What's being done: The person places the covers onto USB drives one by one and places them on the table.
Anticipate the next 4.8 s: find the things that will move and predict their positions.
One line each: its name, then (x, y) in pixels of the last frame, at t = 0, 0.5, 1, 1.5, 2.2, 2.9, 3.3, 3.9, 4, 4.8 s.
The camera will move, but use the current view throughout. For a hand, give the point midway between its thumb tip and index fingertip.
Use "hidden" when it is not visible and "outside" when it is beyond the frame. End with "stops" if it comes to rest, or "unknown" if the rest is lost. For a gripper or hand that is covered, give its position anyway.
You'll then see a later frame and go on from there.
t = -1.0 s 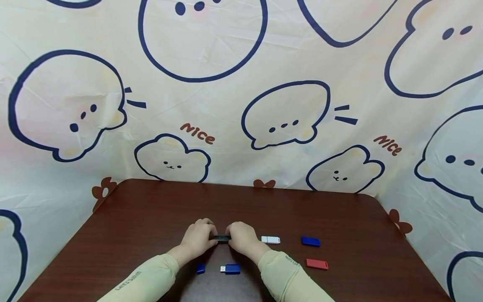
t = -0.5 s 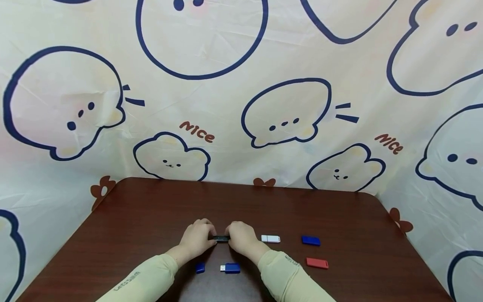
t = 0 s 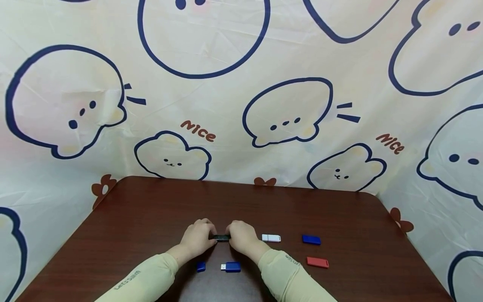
blue USB drive: (232, 267) (232, 267) (232, 267) (232, 267) (228, 267) (230, 266) (235, 258) (241, 247) stops
blue USB cap: (201, 267) (201, 267) (201, 267) (201, 267) (202, 265) (201, 263) (206, 258) (217, 246) stops
left hand: (211, 239) (211, 238) (209, 241) (204, 252) (196, 267) (193, 266) (198, 262) (212, 249) stops
right hand: (225, 238) (226, 237) (232, 239) (235, 246) (226, 267) (227, 270) (230, 263) (234, 248) stops

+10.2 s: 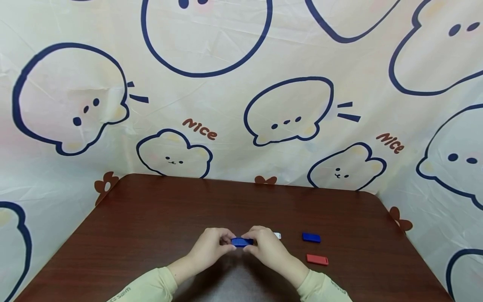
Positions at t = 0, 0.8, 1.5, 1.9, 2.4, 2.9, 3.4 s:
blue USB drive: (244, 242) (241, 244) (227, 250) (223, 253) stops
blue USB cap: (235, 242) (233, 244) (218, 250) (214, 252) stops
left hand: (232, 245) (230, 247) (215, 253) (211, 257) stops
right hand: (236, 244) (234, 247) (226, 252) (223, 255) stops

